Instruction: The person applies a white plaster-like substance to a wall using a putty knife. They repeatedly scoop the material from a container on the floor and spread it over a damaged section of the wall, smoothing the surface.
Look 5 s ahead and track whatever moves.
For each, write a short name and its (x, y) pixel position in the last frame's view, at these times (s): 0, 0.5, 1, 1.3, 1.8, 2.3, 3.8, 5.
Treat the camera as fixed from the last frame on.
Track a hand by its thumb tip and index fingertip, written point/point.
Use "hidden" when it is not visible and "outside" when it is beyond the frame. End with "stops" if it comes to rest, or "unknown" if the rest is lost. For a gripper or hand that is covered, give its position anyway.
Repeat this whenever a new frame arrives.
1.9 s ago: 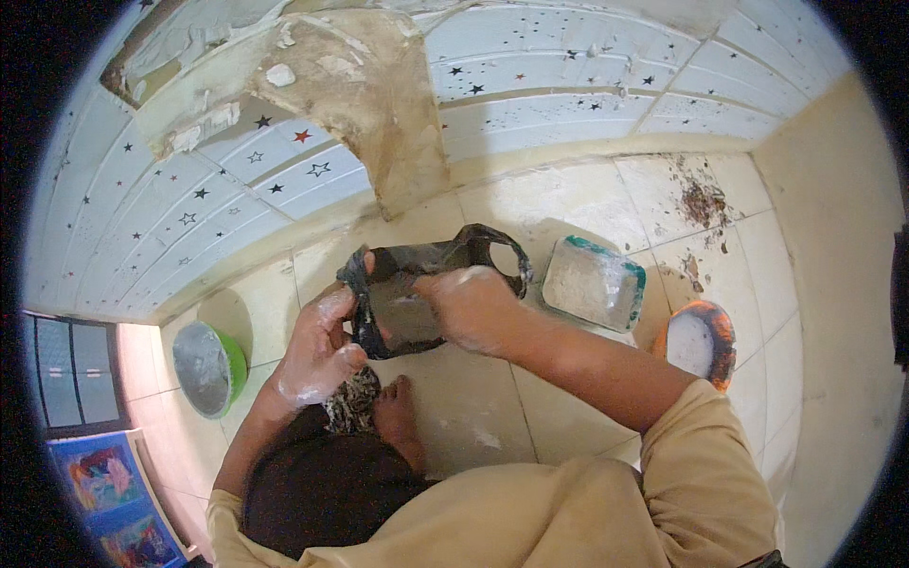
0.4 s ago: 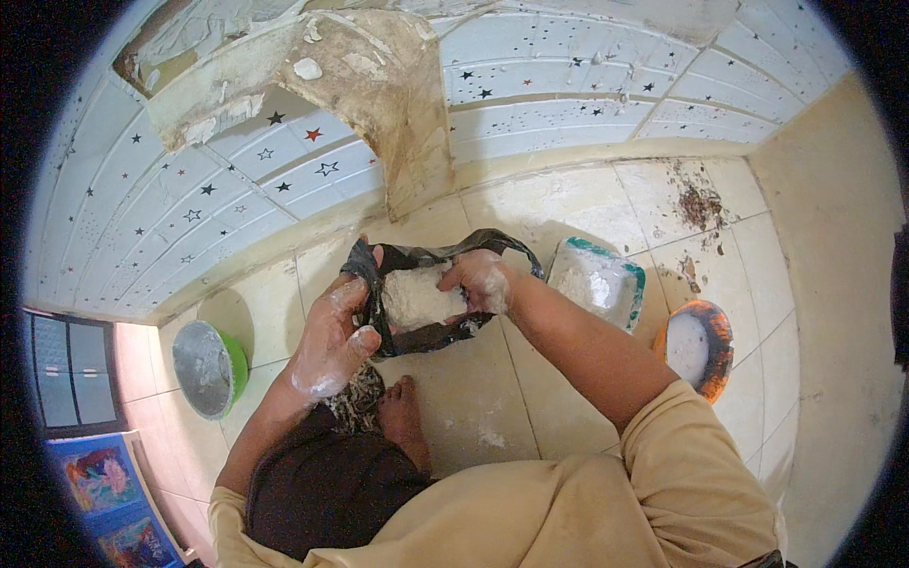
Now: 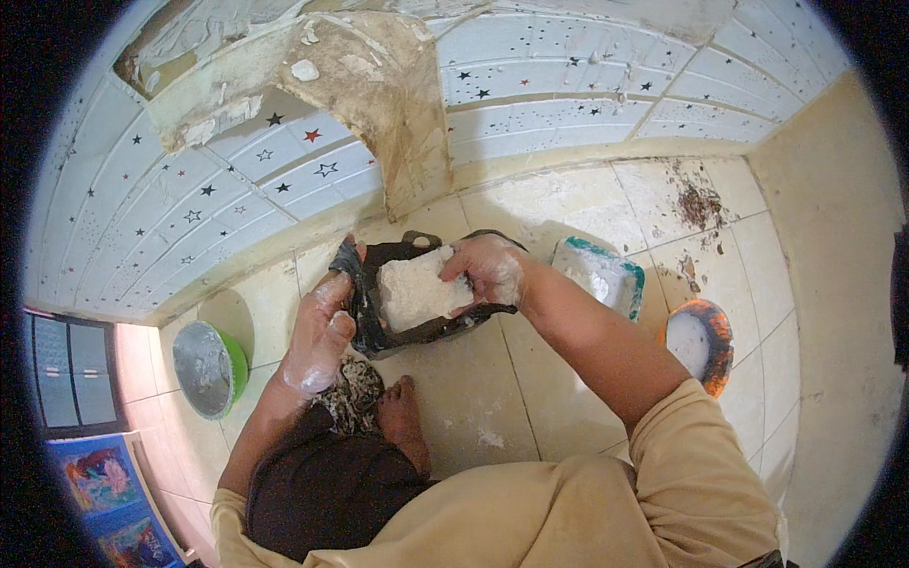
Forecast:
black plastic bag: (405, 298) (413, 294) (361, 290) (308, 296) (267, 316) (289, 257) stops
putty knife: (423, 291) (519, 259) (615, 274) (611, 262) (629, 299) (626, 291) (576, 274) (604, 274)
left hand: (349, 315)/(366, 256) (330, 279)/(354, 249) (208, 281)/(254, 252) (162, 304)/(202, 281) (159, 325)/(180, 326) (172, 286)/(148, 281) (488, 305)/(492, 277) (459, 312)/(469, 282)
right hand: (440, 276)/(428, 270) (553, 247)/(529, 240) (637, 278)/(633, 270) (629, 282)/(629, 269) (631, 315)/(634, 310) (627, 314)/(629, 309) (576, 291)/(571, 288) (593, 289)/(596, 285)

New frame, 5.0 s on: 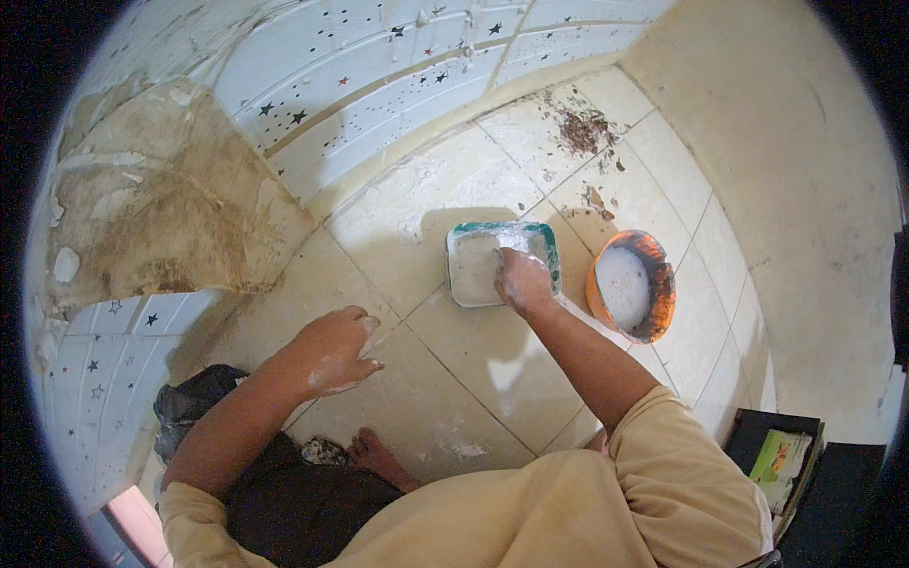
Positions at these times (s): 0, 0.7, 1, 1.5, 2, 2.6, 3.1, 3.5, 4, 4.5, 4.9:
putty knife: (508, 246) (497, 273) (498, 253) (522, 245) (498, 257) (514, 239) (478, 247) (480, 277) (525, 242) (511, 246) (520, 251)
right hand: (503, 267)/(504, 259) (505, 279)/(502, 276) (505, 265)/(503, 262) (526, 262)/(526, 257) (497, 270)/(505, 262) (521, 251)/(516, 247) (485, 262)/(480, 260) (496, 281)/(493, 280) (528, 244)/(526, 240) (509, 264)/(514, 256) (521, 263)/(516, 255)

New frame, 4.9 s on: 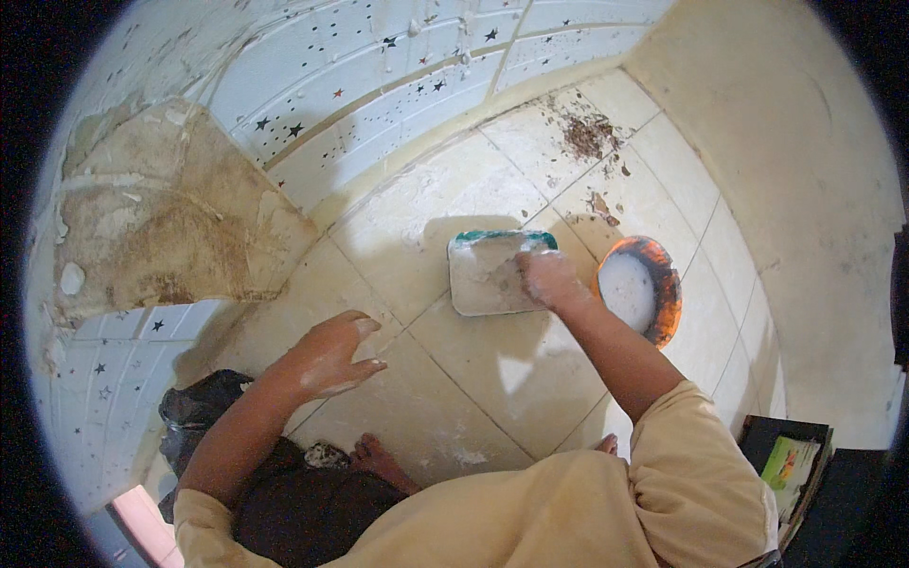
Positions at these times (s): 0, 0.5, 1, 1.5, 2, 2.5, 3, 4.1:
putty knife: (523, 258) (504, 268) (524, 276) (535, 277) (555, 233) outside (503, 12) outside
left hand: (378, 364)/(373, 324) (324, 378)/(314, 333) (335, 383)/(323, 340) (364, 374)/(350, 335) (364, 374)/(351, 321) (300, 404)/(283, 340) unknown
right hand: (523, 271)/(518, 263) (521, 278)/(523, 271) (546, 299)/(549, 293) (552, 277)/(548, 275) (582, 244)/(554, 226) (626, 33)/(584, 12) (565, 29)/(516, 12) outside

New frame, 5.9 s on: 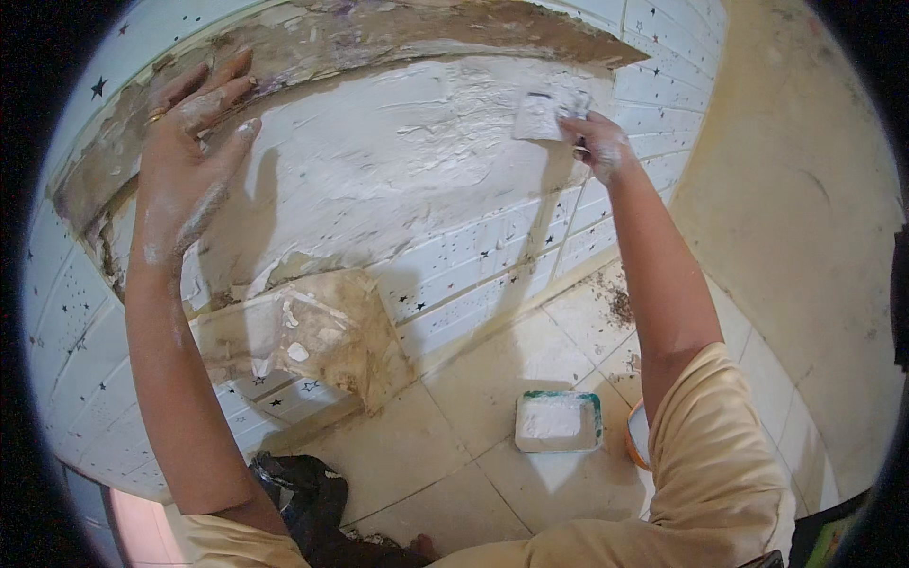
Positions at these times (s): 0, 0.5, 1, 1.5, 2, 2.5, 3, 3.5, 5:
putty knife: (548, 116) (584, 121) (557, 103) (394, 154) (517, 89) (464, 85) (402, 105) (570, 87) (456, 216)
right hand: (569, 120)/(569, 118) (568, 140)/(585, 127) (539, 131)/(564, 94) (426, 189)/(416, 146) (539, 95)/(539, 90) (460, 114)/(473, 95) (423, 116)/(423, 111) (556, 111)/(572, 101) (487, 232)/(472, 188)

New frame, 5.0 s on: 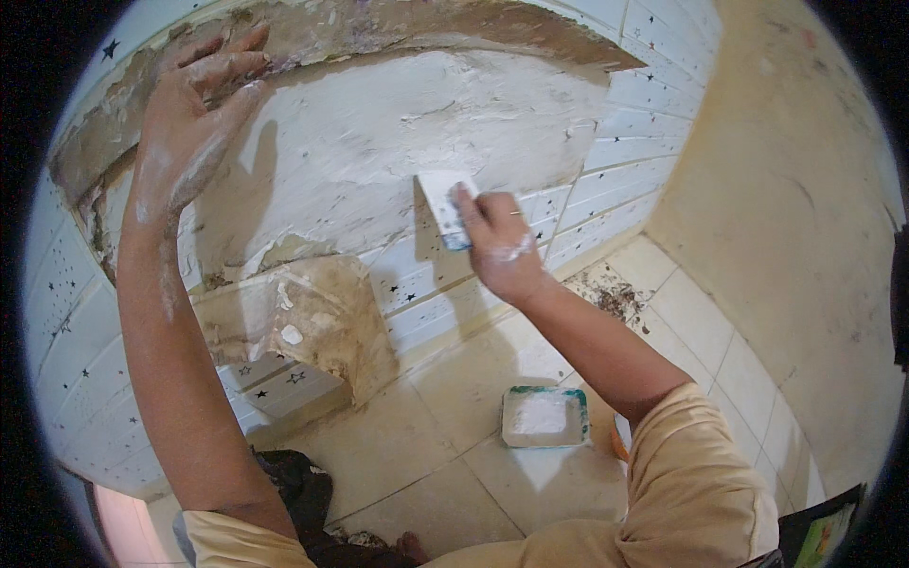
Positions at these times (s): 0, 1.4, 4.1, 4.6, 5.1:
putty knife: (449, 206) (553, 322) (545, 388) (573, 289) (558, 99)
left hand: (249, 90)/(249, 62) (388, 54)/outside (351, 56)/outside (463, 20)/outside outside
right hand: (479, 223)/(467, 178) (571, 347)/(563, 329) (563, 386)/(551, 387) (589, 315)/(573, 280) (538, 127)/(550, 95)

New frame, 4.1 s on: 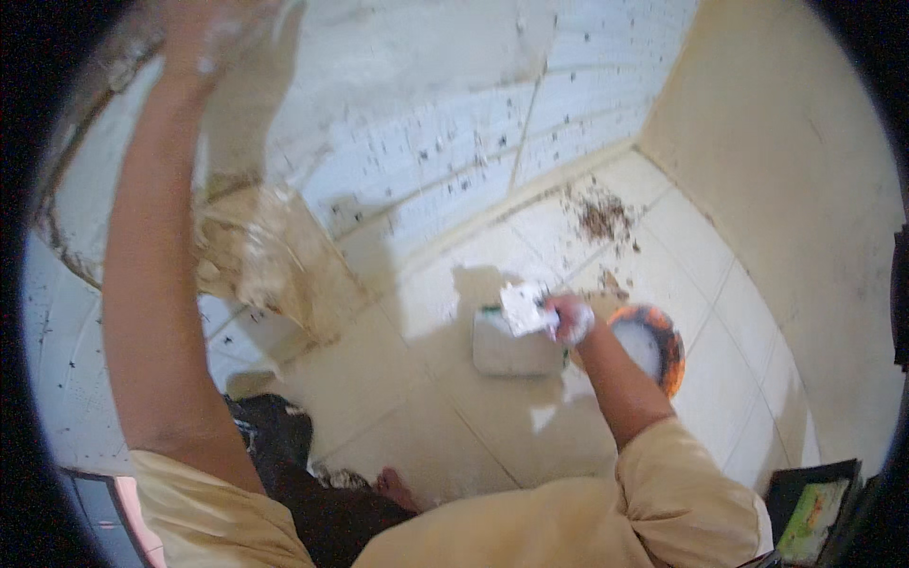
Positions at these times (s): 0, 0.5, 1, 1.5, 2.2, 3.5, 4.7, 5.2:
putty knife: (527, 308) (538, 191) outside (356, 5) (372, 7) outside outside outside
right hand: (546, 306)/(534, 308) (557, 221)/(540, 182) (471, 10)/outside (365, 43)/outside (389, 33)/outside (391, 19)/outside outside outside

